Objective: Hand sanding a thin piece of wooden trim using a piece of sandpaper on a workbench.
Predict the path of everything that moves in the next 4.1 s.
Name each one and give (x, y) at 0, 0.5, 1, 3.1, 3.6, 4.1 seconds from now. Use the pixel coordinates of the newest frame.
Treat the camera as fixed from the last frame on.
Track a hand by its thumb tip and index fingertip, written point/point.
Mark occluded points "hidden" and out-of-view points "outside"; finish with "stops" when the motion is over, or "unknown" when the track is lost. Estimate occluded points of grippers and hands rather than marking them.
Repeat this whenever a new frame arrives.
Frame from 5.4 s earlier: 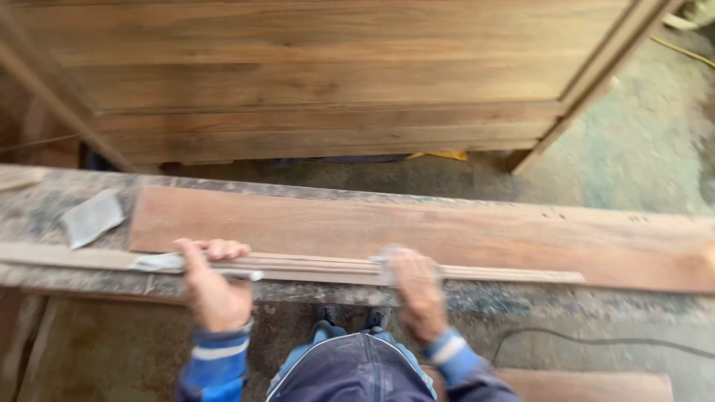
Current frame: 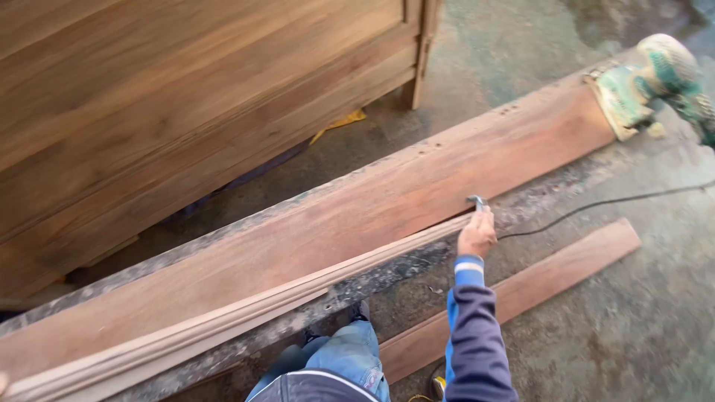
long thin wooden trim: hidden (208, 321) (227, 317) hidden hidden (262, 303)
gray sandpaper piece: (476, 203) (233, 325) (150, 352) (437, 211) (465, 209) (371, 279)
folded pale sandpaper strip: hidden outside outside hidden hidden (40, 390)
right hand: (474, 213)/(478, 206) (258, 329)/(238, 315) (188, 356)/(163, 344) (443, 222)/(437, 208) (471, 214)/(462, 209) (395, 266)/(361, 251)

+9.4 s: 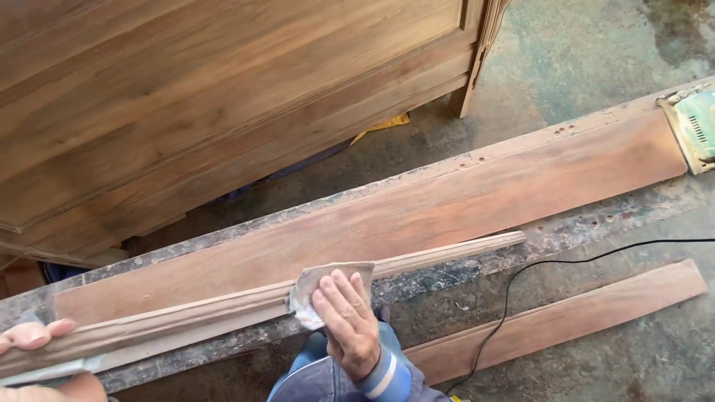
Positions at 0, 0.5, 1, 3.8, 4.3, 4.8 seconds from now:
long thin wooden trim: (274, 296) (279, 291) (285, 285) hidden hidden (310, 301)
gray sandpaper piece: (324, 288) (365, 269) (383, 265) (474, 235) (473, 227) (451, 243)
right hand: (339, 304)/(331, 286) (393, 289)/(381, 269) (397, 279)/(385, 270) (475, 251)/(481, 236) (473, 236)/(473, 222) (476, 277)/(462, 247)

